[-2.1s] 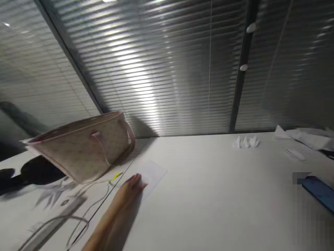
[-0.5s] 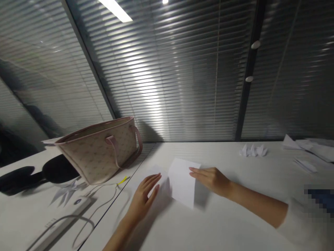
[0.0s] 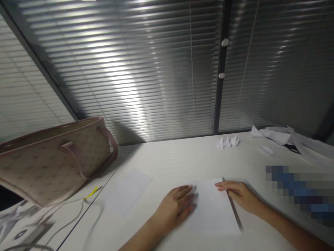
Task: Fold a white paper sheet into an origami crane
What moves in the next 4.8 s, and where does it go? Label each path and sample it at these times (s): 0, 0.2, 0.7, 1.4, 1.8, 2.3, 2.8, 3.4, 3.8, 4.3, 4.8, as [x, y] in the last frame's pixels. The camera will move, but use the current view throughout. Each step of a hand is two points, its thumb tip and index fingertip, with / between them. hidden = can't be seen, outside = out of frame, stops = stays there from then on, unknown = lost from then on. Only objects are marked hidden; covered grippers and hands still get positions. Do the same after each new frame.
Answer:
white paper sheet: [211, 208] [210, 214] [206, 211] [207, 210] [207, 210] [206, 210] [206, 209] [207, 208] [214, 222] [216, 221] [216, 225]
left hand: [191, 209]/[198, 197] [192, 217]/[198, 201] [188, 226]/[186, 185] [192, 224]/[197, 209] [189, 225]/[189, 189] [192, 232]/[193, 195] [193, 225]/[191, 192] [185, 208]/[191, 204] [188, 223]/[197, 212] [195, 204]/[200, 204] unknown
right hand: [224, 189]/[218, 193] [219, 194]/[213, 195] [219, 199]/[213, 198] [220, 207]/[212, 193] [227, 221]/[214, 190] [227, 227]/[213, 190] [225, 221]/[214, 193] [227, 207]/[220, 205] [221, 201]/[214, 201] [217, 214]/[207, 204] [215, 211]/[206, 205]

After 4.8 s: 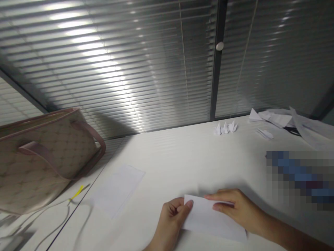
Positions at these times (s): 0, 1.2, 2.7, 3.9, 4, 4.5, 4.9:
white paper sheet: [213, 219] [203, 208] [199, 183] stops
right hand: [212, 206]/[203, 199] [219, 195]/[212, 192] [209, 172]/[205, 175] [210, 172]/[207, 172] stops

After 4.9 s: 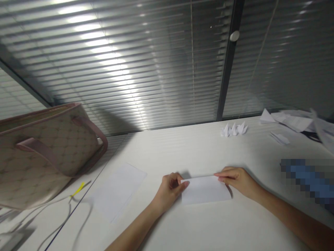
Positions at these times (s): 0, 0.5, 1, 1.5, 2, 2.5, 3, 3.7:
left hand: [188, 182]/[187, 177] [186, 183]/[185, 187] [188, 186]/[201, 182] [191, 192]/[205, 187] [201, 196]/[207, 188] [202, 197]/[207, 189] [203, 200]/[206, 187] [203, 200]/[204, 186]
right hand: [218, 179]/[213, 177] [216, 179]/[211, 179] [216, 179]/[211, 182] [215, 177]/[211, 182] [216, 178]/[206, 179] [216, 199]/[205, 200] [225, 213]/[204, 203] [235, 216]/[216, 203]

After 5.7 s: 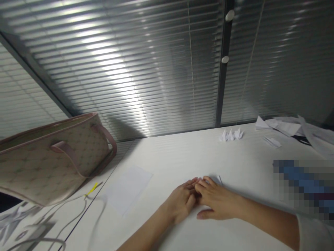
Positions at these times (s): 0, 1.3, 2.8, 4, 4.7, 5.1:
white paper sheet: [205, 183] [203, 186] [209, 192] [212, 196] [215, 202] [218, 207]
left hand: [199, 197]/[209, 186] [216, 240]/[206, 195] [194, 194]/[203, 189] [207, 190]/[204, 200] [209, 194]/[204, 207] [209, 192]/[210, 203]
right hand: [197, 222]/[194, 207] [215, 216]/[202, 198] [219, 190]/[216, 190] [215, 185]/[212, 176] [215, 191]/[210, 188] [213, 195]/[205, 192]

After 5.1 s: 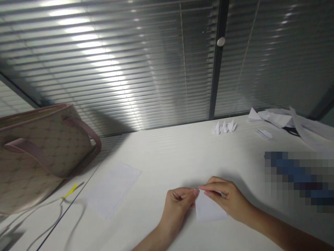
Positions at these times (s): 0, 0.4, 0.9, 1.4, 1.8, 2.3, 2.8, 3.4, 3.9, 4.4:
white paper sheet: [210, 206] [209, 208] [208, 207] [209, 207] [206, 202] [206, 199] [206, 199] [207, 201] [203, 195] [204, 195]
left hand: [201, 190]/[202, 201] [201, 191]/[202, 202] [204, 194]/[203, 207] [202, 195]/[202, 208] [197, 189]/[200, 205] [196, 190]/[196, 197] [191, 193]/[199, 184] [196, 205]/[212, 195] [194, 199]/[208, 190] [195, 199]/[209, 191]
right hand: [205, 193]/[197, 190] [205, 195]/[195, 191] [204, 193]/[195, 190] [205, 194]/[195, 190] [206, 187]/[199, 186] [206, 184]/[202, 187] [205, 184]/[203, 193] [207, 187]/[205, 192] [214, 218]/[201, 202] [214, 222]/[202, 206]

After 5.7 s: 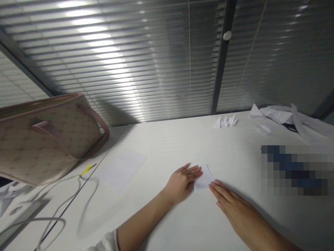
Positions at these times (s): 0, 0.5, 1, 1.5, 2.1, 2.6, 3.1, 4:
left hand: [193, 181]/[206, 175] [193, 181]/[205, 174] [193, 183]/[206, 174] [192, 188]/[206, 175] [195, 192]/[206, 175] [196, 191]/[205, 175] [197, 195]/[205, 175] [193, 190]/[206, 174]
right hand: [218, 204]/[209, 188] [220, 203]/[211, 186] [213, 207]/[204, 188] [211, 204]/[198, 190] [212, 203]/[197, 191] [212, 203]/[197, 191] [211, 202]/[197, 192] [208, 201]/[196, 195]

